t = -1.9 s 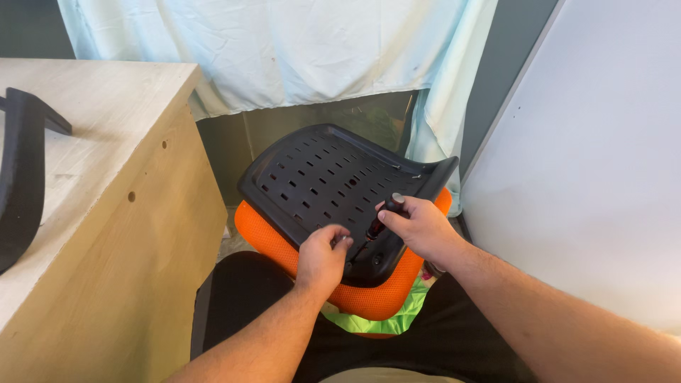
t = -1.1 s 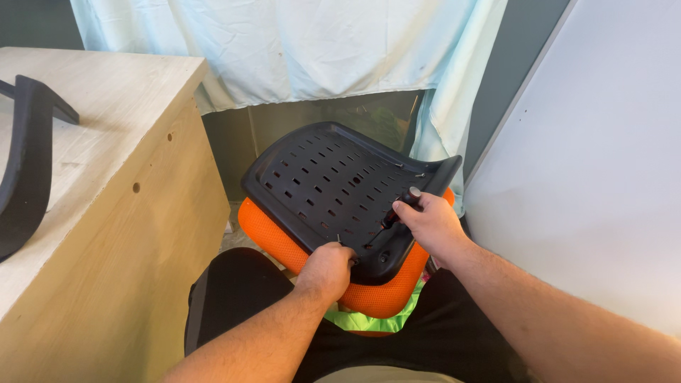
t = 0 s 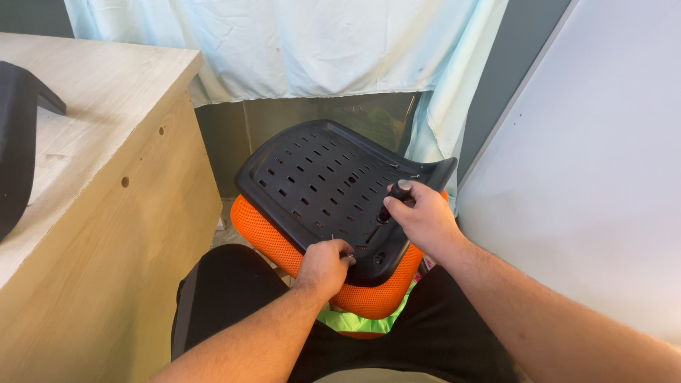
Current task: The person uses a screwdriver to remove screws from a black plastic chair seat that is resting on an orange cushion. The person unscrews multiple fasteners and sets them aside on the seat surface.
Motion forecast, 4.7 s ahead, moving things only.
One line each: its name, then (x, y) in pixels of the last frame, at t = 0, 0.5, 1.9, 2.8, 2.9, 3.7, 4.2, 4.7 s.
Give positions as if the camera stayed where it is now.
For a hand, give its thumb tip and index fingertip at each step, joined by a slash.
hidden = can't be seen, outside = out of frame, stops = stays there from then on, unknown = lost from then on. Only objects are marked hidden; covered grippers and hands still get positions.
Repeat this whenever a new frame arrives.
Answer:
red and black screwdriver: (386, 212) (380, 206) (384, 216) (373, 210) stops
right hand: (387, 199)/(389, 193) (386, 190)/(391, 168) (387, 202)/(389, 185) (383, 192)/(372, 164) (381, 193)/(369, 164) (378, 199)/(364, 168) (371, 216)/(371, 183) (374, 203)/(373, 172)

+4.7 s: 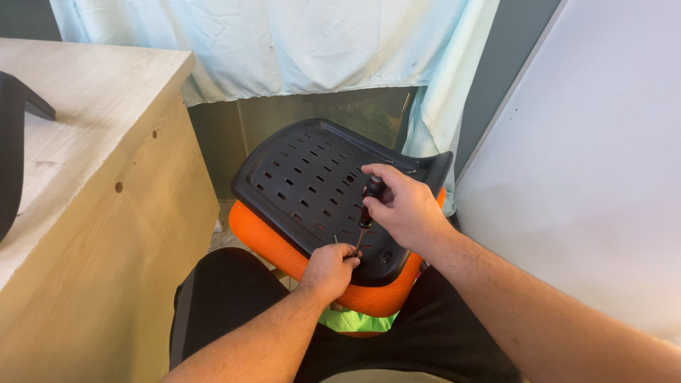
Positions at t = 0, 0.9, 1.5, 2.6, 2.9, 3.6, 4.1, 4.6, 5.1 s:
right hand: (370, 204)/(368, 173) (367, 205)/(357, 172) (375, 199)/(368, 170) (380, 202)/(379, 171) (385, 200)/(384, 171) (378, 202)/(376, 172) (376, 204)/(375, 175) (366, 200)/(371, 168) (367, 197)/(364, 167)

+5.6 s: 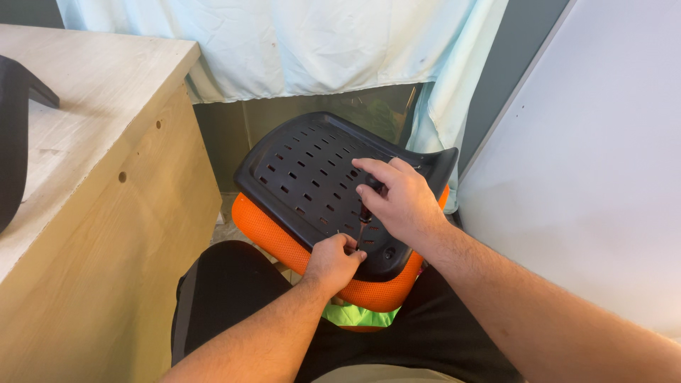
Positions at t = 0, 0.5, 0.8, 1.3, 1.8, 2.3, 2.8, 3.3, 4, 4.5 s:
left hand: (363, 255)/(356, 251) (360, 252)/(361, 250) (360, 255)/(359, 252) (361, 253)/(359, 249) (356, 255)/(352, 252) (356, 254)/(348, 253) (360, 253)/(361, 249) (362, 255)/(365, 253) (374, 215)/(369, 208) (371, 211)/(365, 201)
right hand: (366, 193)/(362, 166) (363, 203)/(357, 170) (367, 197)/(359, 162) (374, 189)/(363, 160) (365, 195)/(359, 166) (372, 187)/(360, 152) (366, 197)/(365, 163) (368, 196)/(365, 164) (377, 182)/(365, 181) (373, 184)/(365, 180)

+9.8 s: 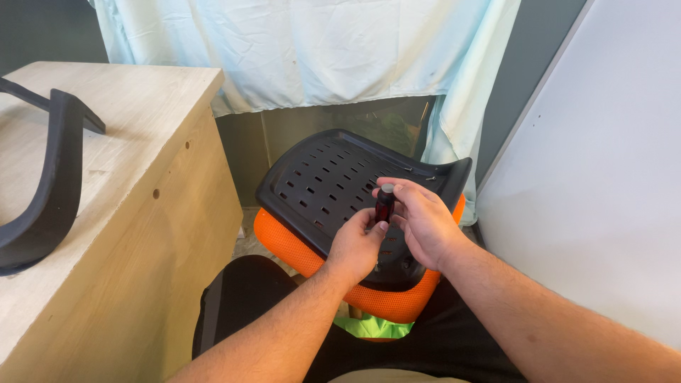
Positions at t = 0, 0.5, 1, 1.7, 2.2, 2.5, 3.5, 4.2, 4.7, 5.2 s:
red and black screwdriver: (383, 213) (383, 214) (383, 214) (385, 214) (392, 218) (394, 227) stops
left hand: (386, 224)/(384, 217) (388, 226)/(386, 218) (388, 227)/(381, 214) (391, 229)/(389, 215) (385, 228)/(387, 224) (372, 235)/(363, 230) (339, 228)/(298, 235) (329, 235)/(275, 256) (330, 241)/(279, 258) (337, 253)/(286, 238)
right hand: (399, 190)/(384, 184) (394, 193)/(384, 184) (387, 193)/(385, 187) (395, 193)/(381, 183) (396, 194)/(391, 184) (393, 195)/(388, 201) (402, 190)/(397, 196) (403, 191)/(397, 198) (402, 192)/(397, 199) (412, 198)/(399, 186)

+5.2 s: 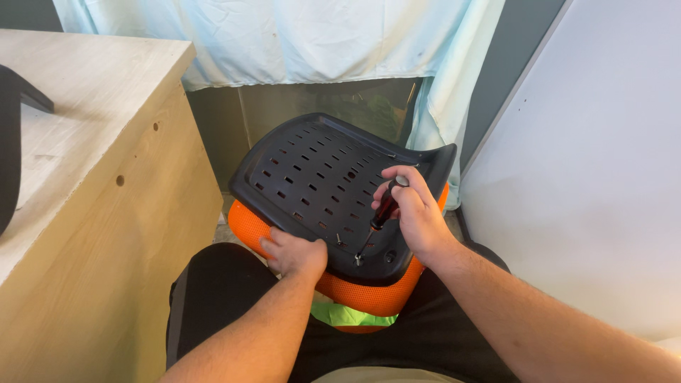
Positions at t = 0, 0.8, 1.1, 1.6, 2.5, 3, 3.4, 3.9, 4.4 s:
red and black screwdriver: (382, 215) (368, 216) (367, 210) (383, 213) (390, 203) (391, 202) (393, 198) (385, 209) (380, 212)
left hand: (319, 244)/(266, 229) (367, 240)/(365, 241) (364, 237)/(364, 235) (321, 237)/(268, 244) (305, 219)/(274, 253) (315, 228)/(276, 258) (349, 247)/(339, 238) (361, 250)/(354, 246) (363, 251)/(360, 246)
right hand: (396, 188)/(384, 176) (368, 197)/(367, 189) (371, 192)/(366, 176) (388, 185)/(392, 180) (407, 190)/(411, 193) (409, 190)/(415, 193) (401, 182)/(411, 180) (393, 182)/(401, 181) (384, 188)/(392, 186)

